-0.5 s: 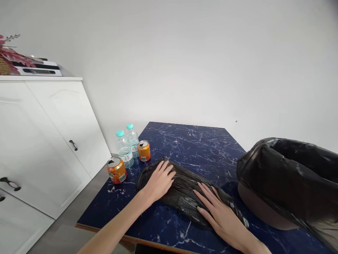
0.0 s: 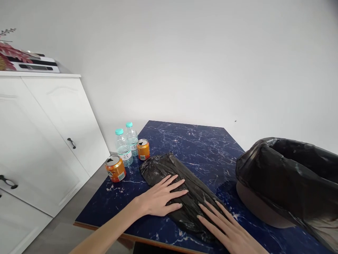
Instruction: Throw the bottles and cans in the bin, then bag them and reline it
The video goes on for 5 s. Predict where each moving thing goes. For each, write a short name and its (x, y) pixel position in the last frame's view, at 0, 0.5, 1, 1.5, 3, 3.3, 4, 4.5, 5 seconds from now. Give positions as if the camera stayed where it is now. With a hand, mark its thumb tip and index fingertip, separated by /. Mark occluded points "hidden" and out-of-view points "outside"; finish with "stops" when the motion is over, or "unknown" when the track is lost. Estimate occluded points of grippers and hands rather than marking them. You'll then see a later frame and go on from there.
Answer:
spare black trash bag: (184, 193) (189, 199) (185, 185) (183, 179) (215, 143) (241, 150) stops
taupe plastic waste bin: (283, 191) (283, 191) (283, 191) (283, 191) (283, 191) (283, 191) (285, 186) (204, 165) (192, 159)
translucent black bin liner: (290, 176) (290, 176) (290, 176) (290, 176) (290, 176) (290, 176) (293, 178) (205, 159) (193, 152)
left hand: (180, 207)/(190, 191) (173, 213)/(184, 207) (165, 191)/(173, 176) (172, 209)/(179, 198) unknown

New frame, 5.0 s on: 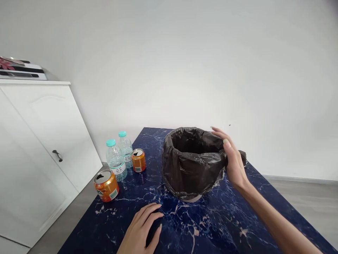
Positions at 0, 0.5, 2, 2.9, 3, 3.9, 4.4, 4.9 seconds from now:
clear bottle with teal cap: (116, 161) (116, 161) (116, 161) (116, 161) (117, 164) (186, 99) (201, 138) (196, 147)
left hand: (159, 225)/(166, 212) (159, 221)/(164, 210) (157, 221)/(161, 217) (127, 136)/(119, 128) (128, 139)/(122, 133) (170, 86)/(162, 74) (204, 127)/(201, 120) (199, 145)/(196, 140)
right hand: (225, 141)/(211, 134) (223, 125)/(206, 131) (220, 186)/(204, 154) (216, 186)/(199, 155) (217, 186)/(200, 155) (221, 129)/(210, 126) (217, 127)/(204, 128) (215, 129)/(204, 129)

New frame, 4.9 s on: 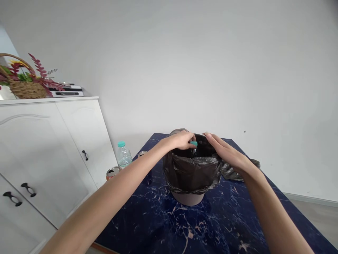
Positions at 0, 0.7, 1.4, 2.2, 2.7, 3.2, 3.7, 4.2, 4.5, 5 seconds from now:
clear bottle with teal cap: (124, 157) (124, 157) (142, 117) (187, 150) hidden hidden hidden hidden hidden hidden
orange soda can: (143, 155) (143, 155) (143, 155) (143, 155) (143, 155) (144, 164) (174, 126) (182, 158) stops
left hand: (197, 148)/(195, 145) (140, 137)/(136, 132) (142, 117)/(133, 103) (189, 147)/(189, 138) (148, 141)/(148, 138) (146, 161)/(145, 154) (175, 134)/(175, 105) (177, 137)/(175, 128) (127, 163)/(121, 152) (118, 171)/(114, 163)
right hand: (206, 133)/(200, 134) (204, 137)/(202, 131) (200, 139)/(200, 133) (200, 139)/(200, 132) (200, 140)/(197, 137) (200, 140)/(197, 136) (204, 134)/(200, 130) (205, 135)/(200, 131) (204, 135)/(200, 131) (202, 136)/(199, 131)

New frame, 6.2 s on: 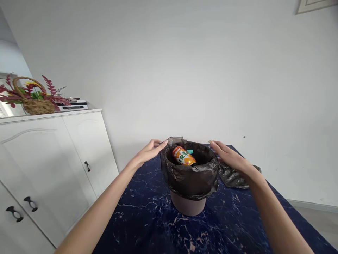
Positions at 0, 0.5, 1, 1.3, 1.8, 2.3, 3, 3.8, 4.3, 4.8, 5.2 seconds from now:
translucent black bin liner: (190, 172) (191, 171) (196, 157) (197, 151) (195, 151) (197, 154) (194, 148) (193, 146) (196, 143) (199, 139) (199, 126)
orange soda can: (184, 157) (184, 157) (184, 157) (184, 157) (184, 157) (184, 157) (184, 157) (190, 158) (196, 150) (193, 151) (198, 139)
left hand: (167, 142)/(163, 143) (168, 141)/(164, 148) (156, 130)/(152, 137) (151, 128)/(145, 137) (153, 136)/(148, 140) (163, 158)/(171, 158) (169, 134)/(172, 134) (165, 121)/(165, 120) (172, 119)/(173, 118) (176, 115)/(176, 113) (162, 90)/(168, 86)
right hand: (210, 142)/(206, 143) (210, 148)/(211, 144) (232, 138)/(243, 131) (239, 133)/(253, 130) (237, 136)/(242, 133) unknown

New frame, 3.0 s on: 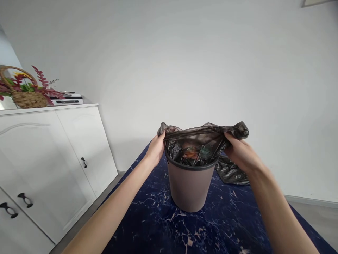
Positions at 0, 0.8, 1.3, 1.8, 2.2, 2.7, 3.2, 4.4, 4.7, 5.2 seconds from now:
translucent black bin liner: (193, 144) (193, 142) (195, 139) (199, 135) (200, 121) (168, 141) (123, 170) (135, 221) (135, 221) (138, 224)
orange soda can: (190, 152) (190, 155) (196, 147) (192, 148) (198, 135) (166, 158) (115, 194) hidden hidden hidden
left hand: (168, 130)/(171, 130) (164, 117)/(164, 115) (171, 114)/(172, 113) (175, 111)/(175, 108) (162, 83)/(168, 78) unknown
right hand: (221, 131)/(217, 131) (225, 108)/(226, 117) (219, 113)/(220, 113) (220, 111)/(222, 107) (235, 78)/(236, 72) unknown

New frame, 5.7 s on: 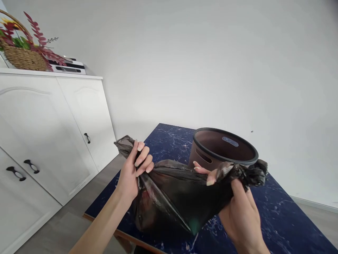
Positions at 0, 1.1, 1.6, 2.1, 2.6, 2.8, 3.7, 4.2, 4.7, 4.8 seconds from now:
translucent black bin liner: (177, 198) (166, 203) (170, 199) (174, 197) (173, 200) (169, 199) (172, 201) (172, 196) stops
left hand: (140, 142)/(142, 154) (190, 182)/(182, 159) (174, 156)/(174, 161) (173, 155)/(173, 151) (178, 159)/(186, 169) (177, 157)/(180, 165) (182, 175)/(182, 172) (177, 168)/(177, 165) (178, 164)/(174, 159) (178, 165)/(176, 157)
right hand: (226, 170)/(213, 176) (178, 186)/(182, 147) (183, 166)/(186, 179) (195, 150)/(193, 164) (188, 151)/(183, 160) (176, 168)/(169, 149) (190, 148)/(179, 152) (188, 173)/(185, 183) (199, 166)/(187, 166) (199, 165)/(189, 165)

